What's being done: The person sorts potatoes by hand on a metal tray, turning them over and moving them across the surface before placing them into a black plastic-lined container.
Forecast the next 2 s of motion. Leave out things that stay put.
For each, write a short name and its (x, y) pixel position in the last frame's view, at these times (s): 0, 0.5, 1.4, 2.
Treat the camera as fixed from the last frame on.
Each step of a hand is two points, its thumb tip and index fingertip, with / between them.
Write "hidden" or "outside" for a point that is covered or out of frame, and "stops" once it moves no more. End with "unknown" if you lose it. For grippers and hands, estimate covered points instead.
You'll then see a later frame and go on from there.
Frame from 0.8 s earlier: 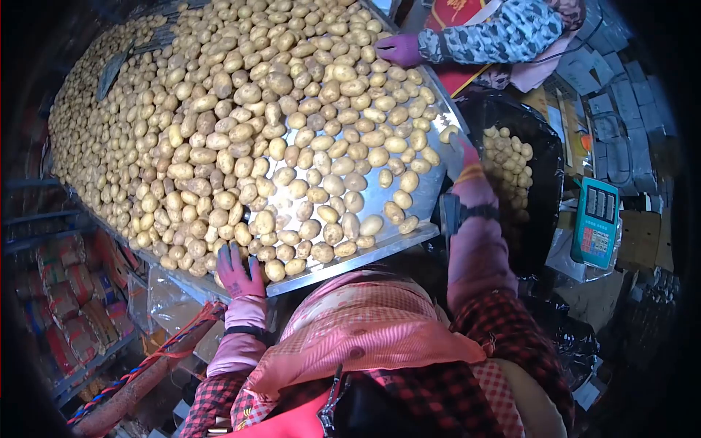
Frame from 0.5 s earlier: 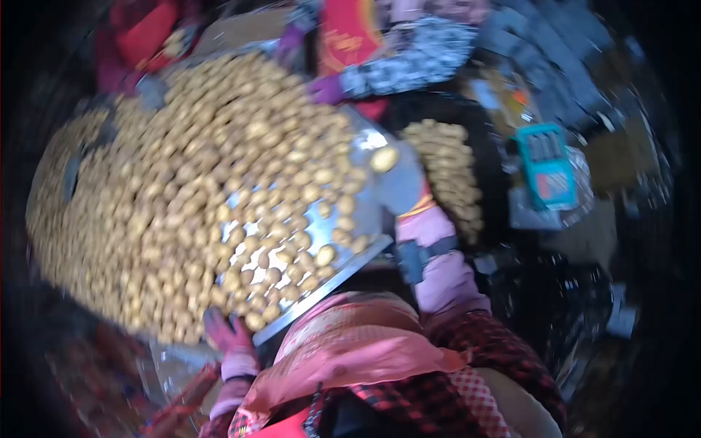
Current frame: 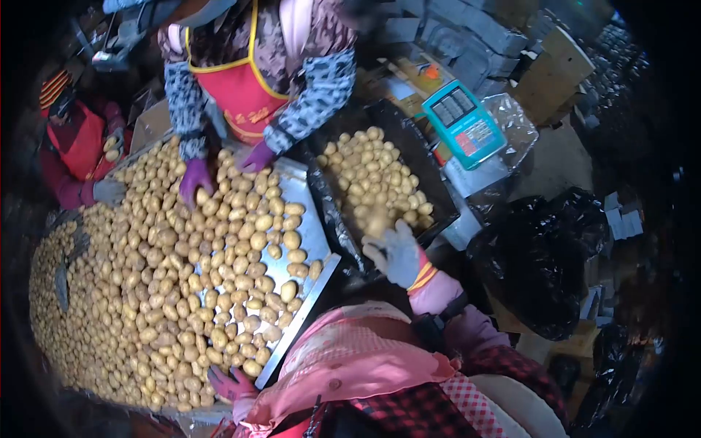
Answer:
pale yellow potato: hidden hidden (152, 257) (141, 266)
right hand: (395, 228)/(373, 234) (337, 261)/(324, 267) (189, 238)/(187, 224) (146, 276)/(142, 261)

